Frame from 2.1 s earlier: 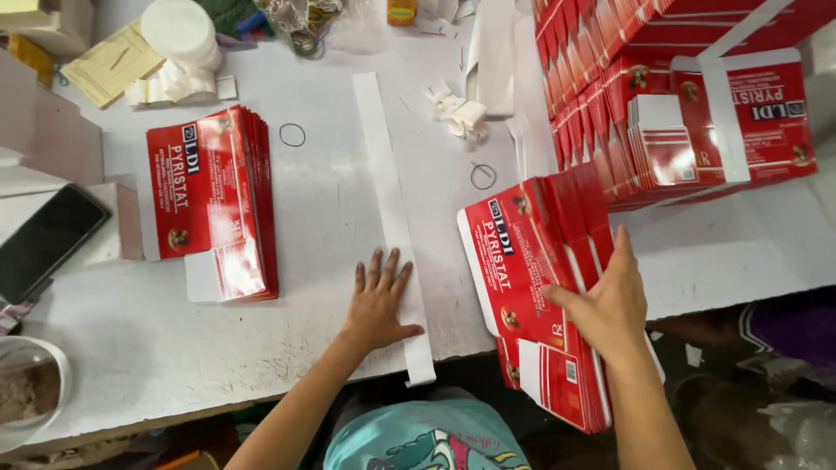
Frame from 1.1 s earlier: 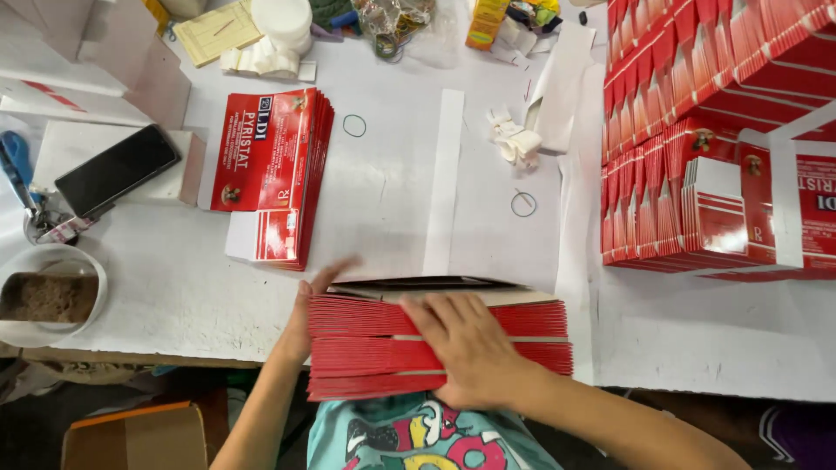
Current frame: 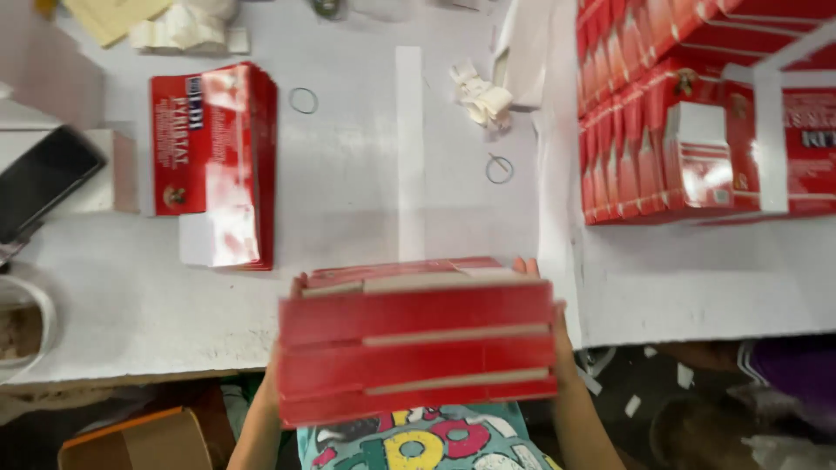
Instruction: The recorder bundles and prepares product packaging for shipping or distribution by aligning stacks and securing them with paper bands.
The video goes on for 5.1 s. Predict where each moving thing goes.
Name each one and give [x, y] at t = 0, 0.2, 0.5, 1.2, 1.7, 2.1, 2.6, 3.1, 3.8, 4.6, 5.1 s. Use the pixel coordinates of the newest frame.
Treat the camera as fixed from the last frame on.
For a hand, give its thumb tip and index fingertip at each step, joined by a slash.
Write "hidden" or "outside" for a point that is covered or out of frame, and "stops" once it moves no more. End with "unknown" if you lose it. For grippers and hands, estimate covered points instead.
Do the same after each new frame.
stack of flat red cartons: [418, 342] [418, 330] [428, 334] [423, 349] [430, 339] [431, 344] [416, 341] [401, 343] [423, 273] [415, 246] [413, 229]
left hand: [299, 314]/[305, 286] [294, 315]/[306, 278] [304, 323]/[310, 291] [319, 298]/[340, 301] [333, 354]/[311, 287] [339, 342]/[318, 292] [331, 359]/[325, 305] [331, 340]/[309, 281] [325, 350]/[337, 282] [368, 309]/[343, 192] [393, 300]/[411, 193]
right hand: [567, 301]/[532, 266] [566, 302]/[531, 268] [560, 294]/[528, 265] [541, 296]/[515, 304] [590, 317]/[548, 283] [597, 324]/[560, 281] [528, 417]/[534, 279] [477, 380]/[512, 285] [513, 269]/[493, 192] [477, 211]/[462, 201] [466, 226]/[455, 187]

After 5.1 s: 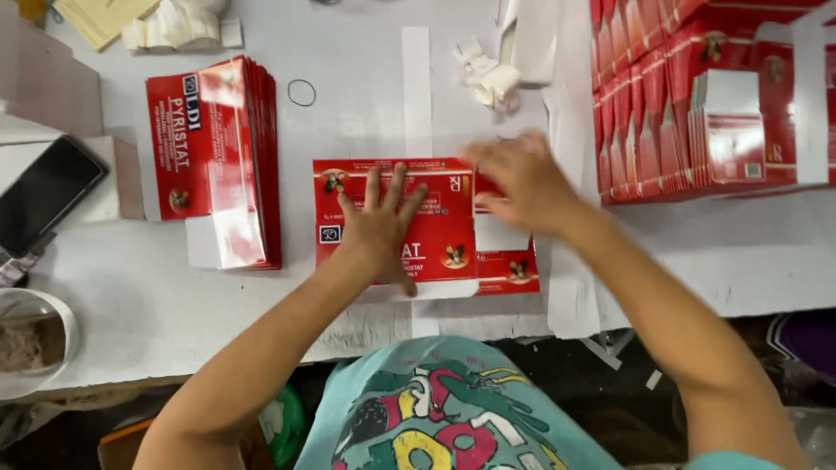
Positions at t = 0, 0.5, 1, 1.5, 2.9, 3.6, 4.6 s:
stack of flat red cartons: [426, 227] [427, 225] [428, 224] [430, 226] [438, 244] stops
white paper band: [417, 97] [417, 97] [434, 325] [435, 265] [438, 261] [429, 223] [432, 228]
left hand: [410, 302]/[422, 189] [407, 299]/[419, 187] [407, 297]/[422, 186] [411, 301]/[425, 188] [443, 266]/[414, 192] [424, 273]/[437, 255] [449, 312]/[437, 267]
right hand: [482, 221]/[468, 180] [444, 349]/[423, 318] [455, 344]/[436, 339] [433, 257]/[437, 249] [436, 170]/[474, 83] [429, 184]/[439, 154] [593, 173]/[589, 165]

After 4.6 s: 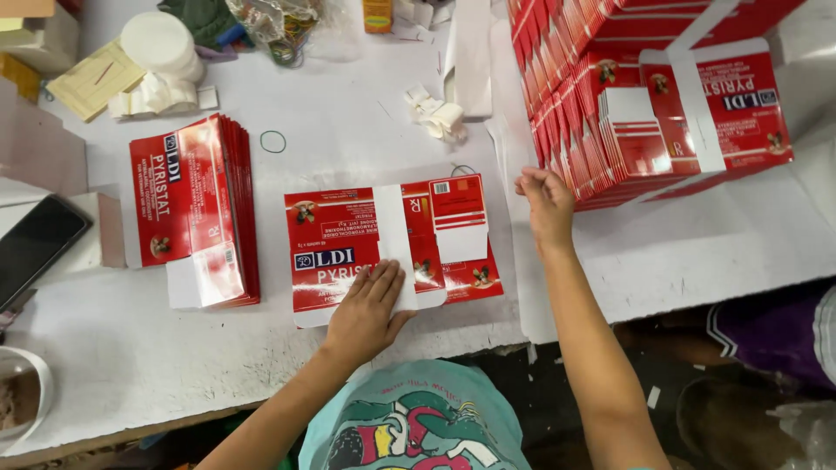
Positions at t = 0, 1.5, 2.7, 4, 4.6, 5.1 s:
white paper band: [393, 240] [390, 215] [400, 292] stops
card with white tape strips: [435, 115] [424, 240] [415, 233] [387, 213] [373, 220] [403, 239]
right hand: [527, 176]/[523, 171] [435, 244]/[430, 223] [434, 237]/[432, 217] [385, 256]/[383, 238] [366, 260]/[356, 229] [416, 263]/[403, 238]

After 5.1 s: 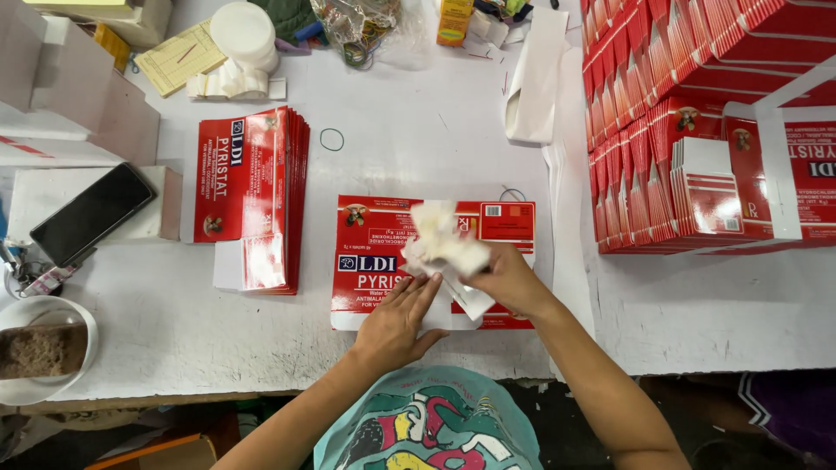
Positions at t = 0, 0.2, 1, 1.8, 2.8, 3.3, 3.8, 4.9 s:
white paper band: [436, 303] [436, 303] [436, 303] [436, 303] [436, 303] [436, 303] [436, 303] [435, 266]
card with white tape strips: [447, 253] [450, 288] [438, 281] [442, 286] [521, 176] [511, 180] stops
left hand: [446, 334]/[434, 273] [447, 333]/[429, 282] [444, 333]/[425, 272] [446, 333]/[432, 282] [446, 336]/[429, 272] [448, 335]/[429, 267] [447, 334]/[426, 263] [365, 227]/[348, 222]
right hand: [458, 280]/[449, 253] [467, 302]/[453, 278] [455, 288]/[448, 279] [451, 293]/[452, 289] [493, 244]/[527, 205] [441, 297]/[445, 283] [437, 319]/[449, 251] [513, 236]/[504, 230]

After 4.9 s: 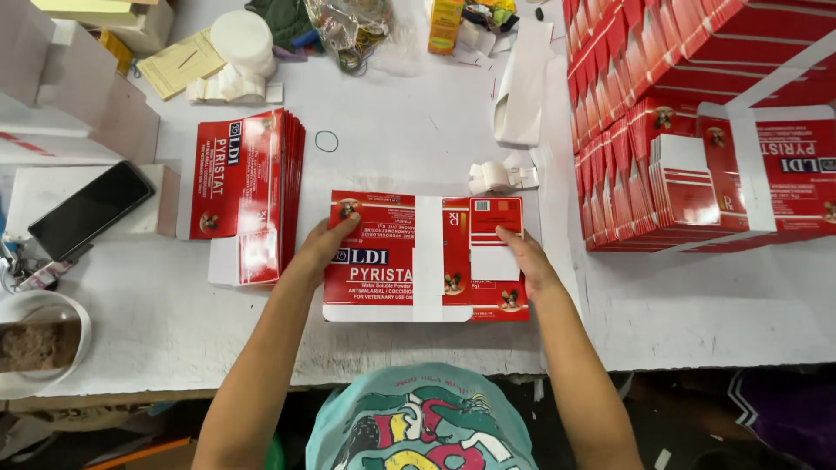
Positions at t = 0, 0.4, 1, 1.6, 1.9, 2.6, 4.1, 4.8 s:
stack of flat red cartons: [426, 257] [439, 325] [434, 334] [411, 351] [405, 344] [729, 231] hidden hidden
white paper band: [428, 258] [440, 328] [440, 337] [424, 354] [417, 347] [778, 238] hidden hidden
left hand: [362, 219]/[345, 216] [351, 367]/[307, 280] [360, 392]/[298, 298] [335, 387]/[304, 309] [321, 379]/[291, 311] [624, 174]/[588, 165] outside outside
right hand: [503, 229]/[495, 226] [520, 355]/[551, 275] [507, 363]/[512, 317] [490, 323]/[494, 296] [482, 332]/[490, 292] outside [398, 334]/[386, 307] outside

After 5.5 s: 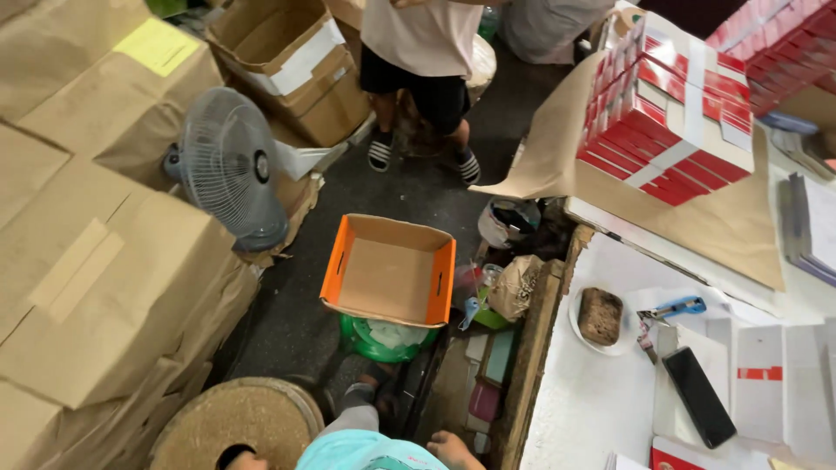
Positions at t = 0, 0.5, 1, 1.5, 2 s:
left hand: [260, 445]/[248, 450] [298, 430]/[288, 424] [311, 426]/[304, 418] [319, 413]/[314, 405] [303, 363]/[286, 350]
right hand: [428, 445]/[432, 437] [425, 422]/[430, 413] [429, 424]/[433, 414] [438, 419]/[443, 409] [443, 412]/[442, 402]

